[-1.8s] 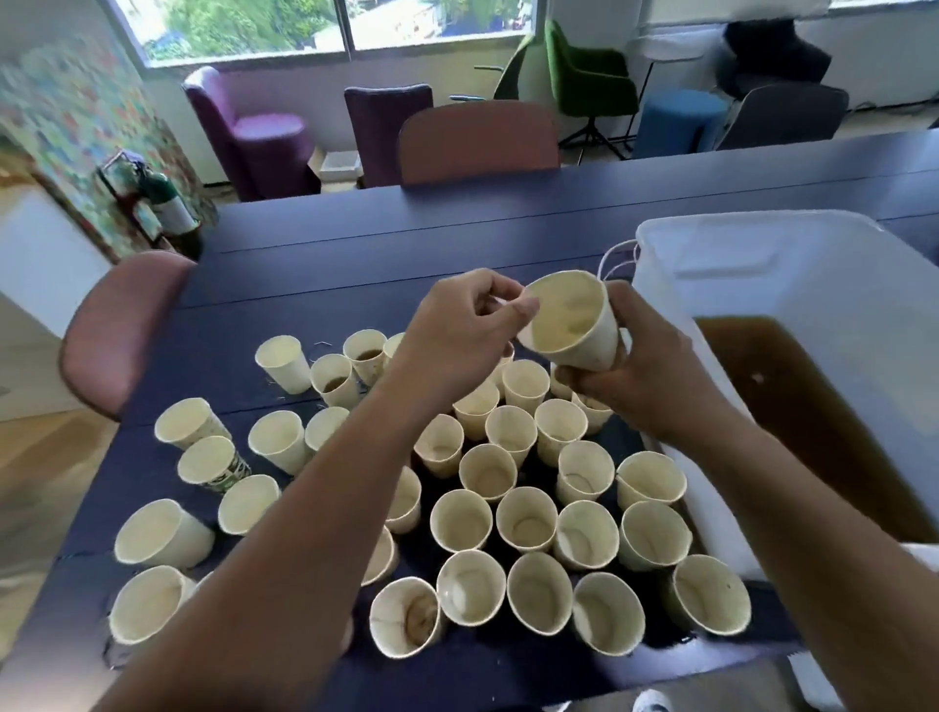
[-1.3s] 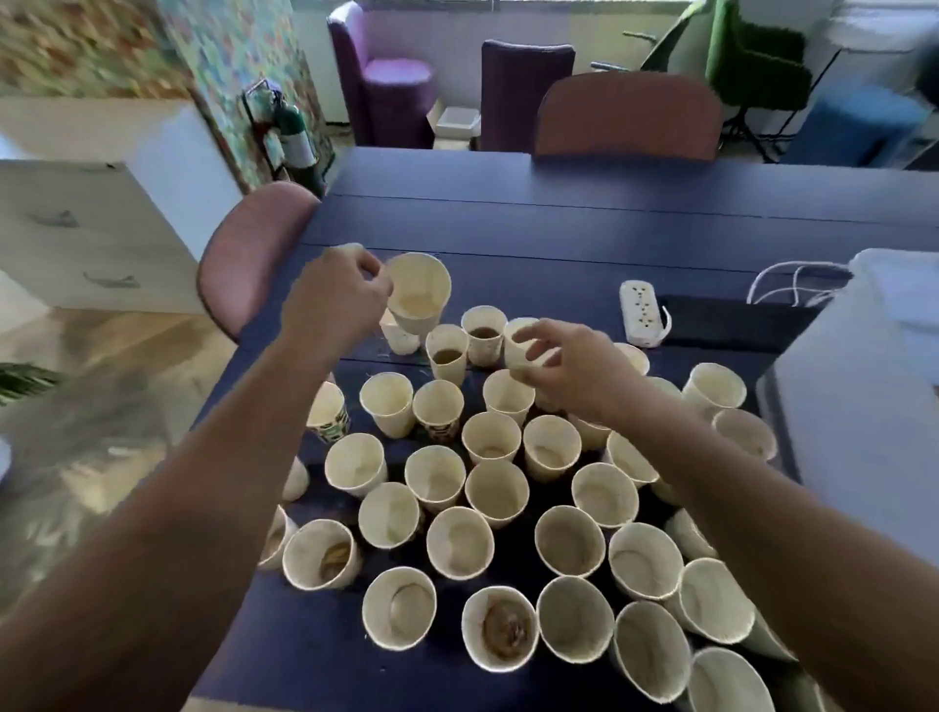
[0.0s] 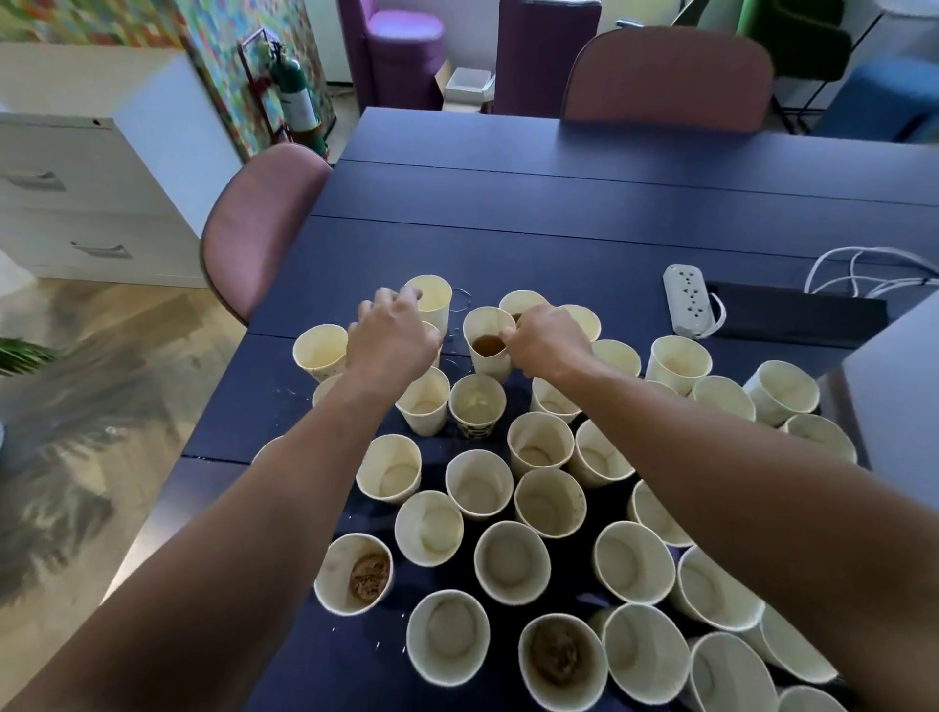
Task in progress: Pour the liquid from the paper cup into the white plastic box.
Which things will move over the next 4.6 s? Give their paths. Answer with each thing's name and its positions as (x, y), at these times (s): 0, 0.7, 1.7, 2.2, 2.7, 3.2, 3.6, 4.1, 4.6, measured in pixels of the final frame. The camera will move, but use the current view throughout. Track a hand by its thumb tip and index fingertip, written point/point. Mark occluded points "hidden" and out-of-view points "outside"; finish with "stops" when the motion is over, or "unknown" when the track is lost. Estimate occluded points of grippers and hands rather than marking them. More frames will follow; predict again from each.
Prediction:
plain white paper cup: (489, 341) (653, 331) outside outside outside outside outside outside outside
left hand: (426, 328)/(411, 291) (669, 397)/(651, 355) outside outside outside outside outside outside outside
right hand: (510, 326)/(519, 350) (707, 302)/(718, 347) outside outside outside outside outside outside outside

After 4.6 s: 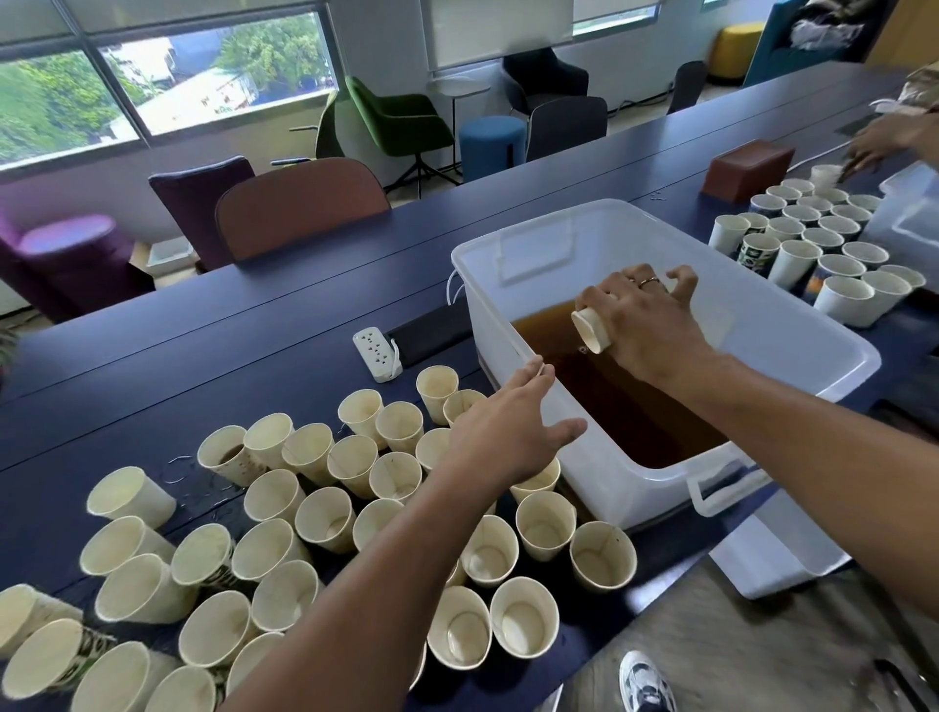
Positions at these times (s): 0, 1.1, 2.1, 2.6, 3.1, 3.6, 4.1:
plain white paper cup: (593, 329) (392, 380) (182, 488) (198, 503) stops
speckled paper cup: (229, 454) (229, 454) (229, 454) (229, 454) (229, 454) (190, 421) (230, 410)
left hand: (585, 417)/(554, 357) (420, 410)/(362, 371) (140, 613)/(112, 601) (152, 608)/(138, 609) (165, 588)/(151, 571) (186, 549)/(173, 524) (267, 448)/(204, 426)
right hand: (618, 343)/(591, 299) (367, 348)/(378, 346) (179, 460)/(188, 462) (188, 444)/(215, 449) (247, 418)/(251, 430) (194, 381)/(213, 395) (219, 358)/(244, 370)

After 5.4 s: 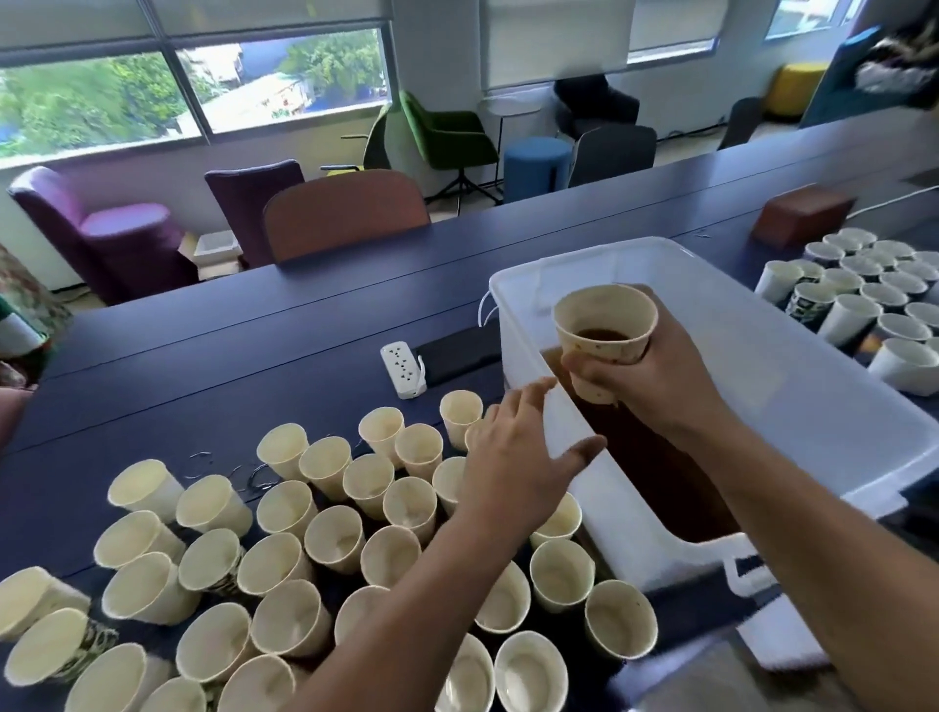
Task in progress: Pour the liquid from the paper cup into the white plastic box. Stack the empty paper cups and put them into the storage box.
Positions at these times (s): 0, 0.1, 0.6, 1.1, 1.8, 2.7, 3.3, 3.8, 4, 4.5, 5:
speckled paper cup: (603, 339) (625, 336) (660, 357) (652, 369) (640, 374) (631, 376) (628, 380) (616, 367) (561, 395) (344, 589) outside
left hand: (605, 436)/(552, 375) (614, 446)/(564, 380) (627, 463)/(572, 389) (626, 466)/(572, 391) (626, 466)/(571, 391) (627, 465)/(573, 390) (628, 466)/(574, 390) (585, 443)/(544, 365) (549, 447)/(507, 358) (373, 637)/(322, 580) outside
right hand: (564, 363)/(588, 304) (581, 356)/(613, 300) (637, 382)/(667, 346) (637, 394)/(661, 356) (640, 394)/(650, 354) (667, 397)/(635, 353) (618, 408)/(636, 356) (594, 372)/(632, 304) (545, 401)/(569, 323) (363, 609)/(344, 517) outside

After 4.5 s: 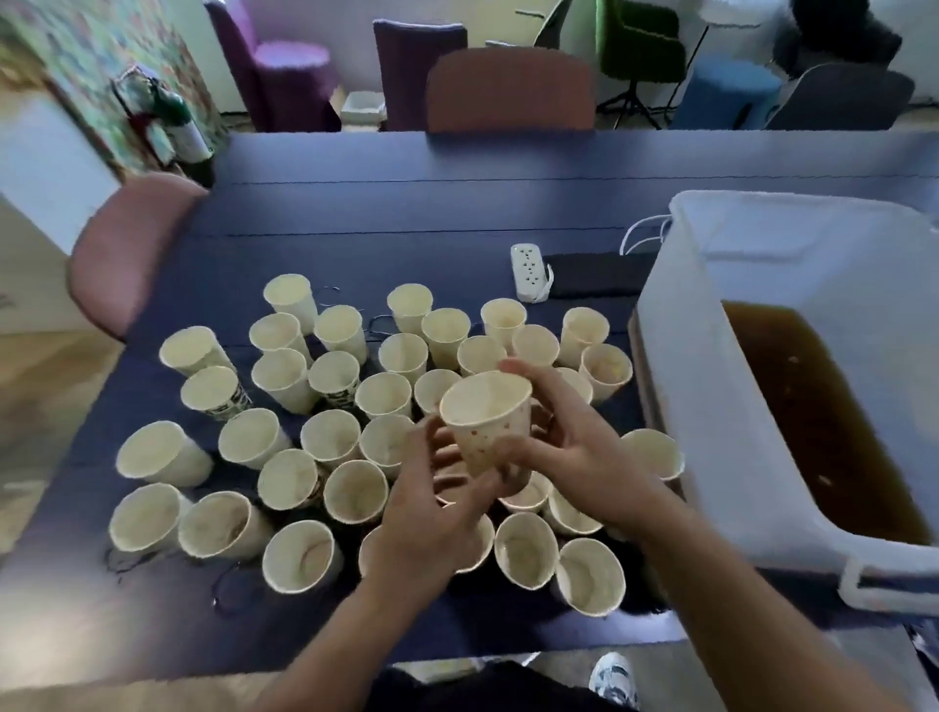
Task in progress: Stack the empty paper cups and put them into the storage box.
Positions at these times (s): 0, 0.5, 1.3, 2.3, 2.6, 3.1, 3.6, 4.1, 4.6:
speckled paper cup: (489, 426) (138, 502) (7, 555) (62, 528) (75, 535) (92, 544) (102, 527) (117, 507) (107, 528)
paper cup with stained bottom: (150, 520) (150, 520) (155, 515) (71, 509) (91, 519) (106, 528) (115, 512) hidden hidden
plain white paper cup: (161, 454) (161, 454) (161, 454) (161, 454) (161, 454) (172, 452) (58, 448) (128, 485) (133, 503)
left hand: (504, 474)/(460, 414) (180, 527)/(136, 479) (46, 573)/outside (111, 550)/(55, 493) (113, 555)/(63, 506) (125, 564)/(80, 524) (132, 539)/(91, 503) (148, 531)/(106, 483) (137, 545)/(98, 510)
right hand: (493, 451)/(496, 369) (195, 435)/(191, 417) (153, 546)/(153, 547) (52, 543)/(33, 535) (76, 470)/(77, 460) (152, 469)/(153, 467) (34, 469)/(45, 458) (96, 515)/(94, 508) (181, 558)/(201, 525)

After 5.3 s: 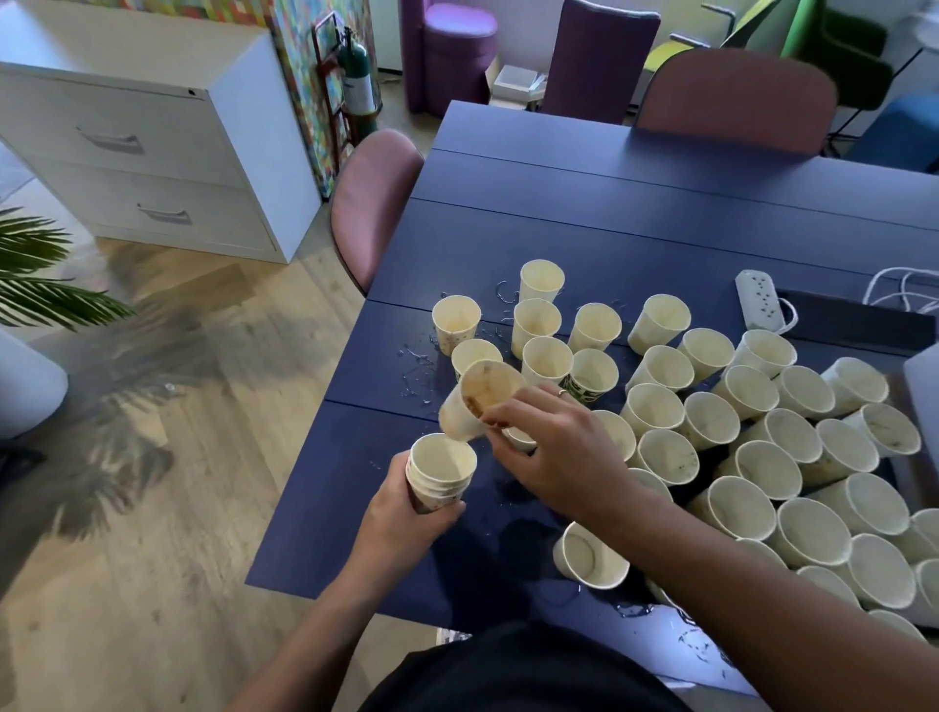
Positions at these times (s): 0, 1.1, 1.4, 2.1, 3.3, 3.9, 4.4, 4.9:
speckled paper cup: (439, 482) (469, 455) (463, 462) (465, 466) (435, 467) (438, 460) (460, 434) (467, 452)
paper cup with brown residue: (480, 399) (477, 431) (471, 436) (473, 439) hidden hidden hidden hidden
plain white paper cup: (525, 419) (525, 419) (528, 420) (499, 367) (442, 434) (445, 424) hidden hidden
green patterned paper cup: (474, 357) (474, 357) (474, 357) (474, 357) (475, 366) (449, 365) (470, 396) (478, 416)
left hand: (459, 507)/(431, 456) (489, 485)/(462, 434) (483, 489)/(457, 439) (483, 490)/(459, 442) (459, 489)/(425, 441) (459, 478)/(432, 440) (482, 456)/(453, 414) (485, 476)/(458, 431)
right hand: (491, 429)/(488, 418) (527, 404)/(521, 390) (511, 442)/(519, 418) (517, 383)/(512, 365) (491, 412)/(478, 400) (467, 371)/(458, 346) (494, 387)/(488, 378) (551, 379)/(540, 378)

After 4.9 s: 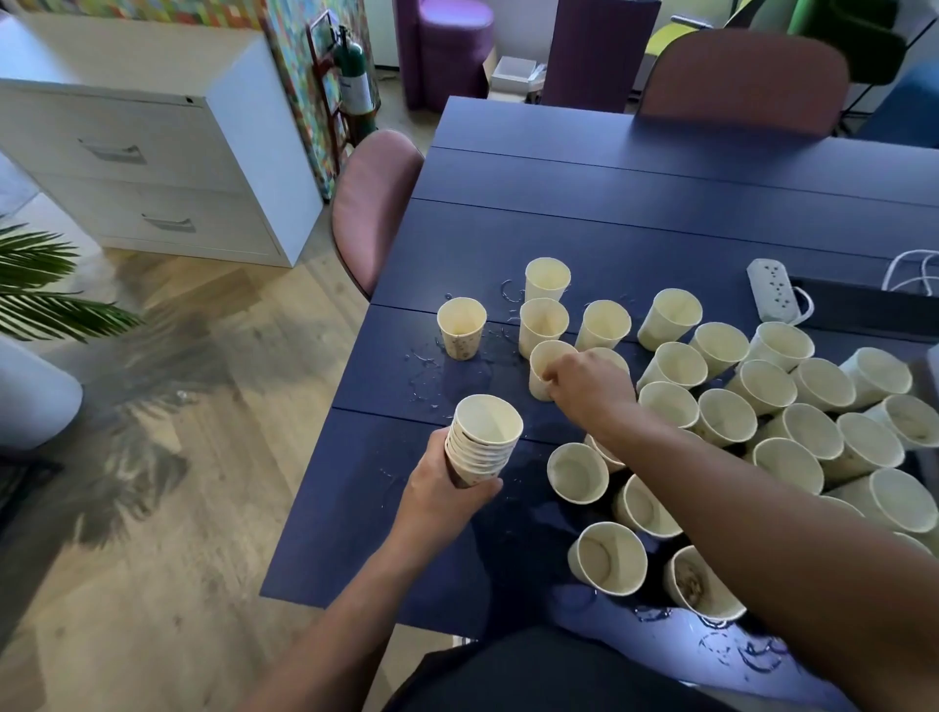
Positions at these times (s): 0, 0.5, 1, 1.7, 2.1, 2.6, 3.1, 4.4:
plain white paper cup: (541, 323) (541, 323) (541, 323) (543, 319) (528, 322) (495, 337) (447, 386) (500, 397)
speckled paper cup: (477, 458) (475, 461) (469, 435) (480, 438) (483, 444) (482, 437) (444, 444) (490, 444)
plain white paper cup: (550, 368) (532, 346) (487, 374) (492, 393) (495, 397) (486, 385) hidden hidden
orange-dotted paper cup: (461, 327) (461, 327) (461, 327) (461, 327) (461, 327) (461, 327) (461, 327) (514, 357)
left hand: (496, 483)/(467, 438) (491, 484)/(466, 440) (489, 456)/(463, 416) (502, 466)/(478, 424) (503, 470)/(479, 430) (505, 452)/(478, 425) (471, 454)/(439, 426) (516, 461)/(491, 430)
right hand: (561, 381)/(550, 379) (548, 348)/(544, 341) (505, 387)/(494, 376) (534, 363)/(522, 362) (542, 325)/(530, 321) (516, 350)/(507, 341) (453, 351)/(454, 364) (527, 356)/(514, 339)

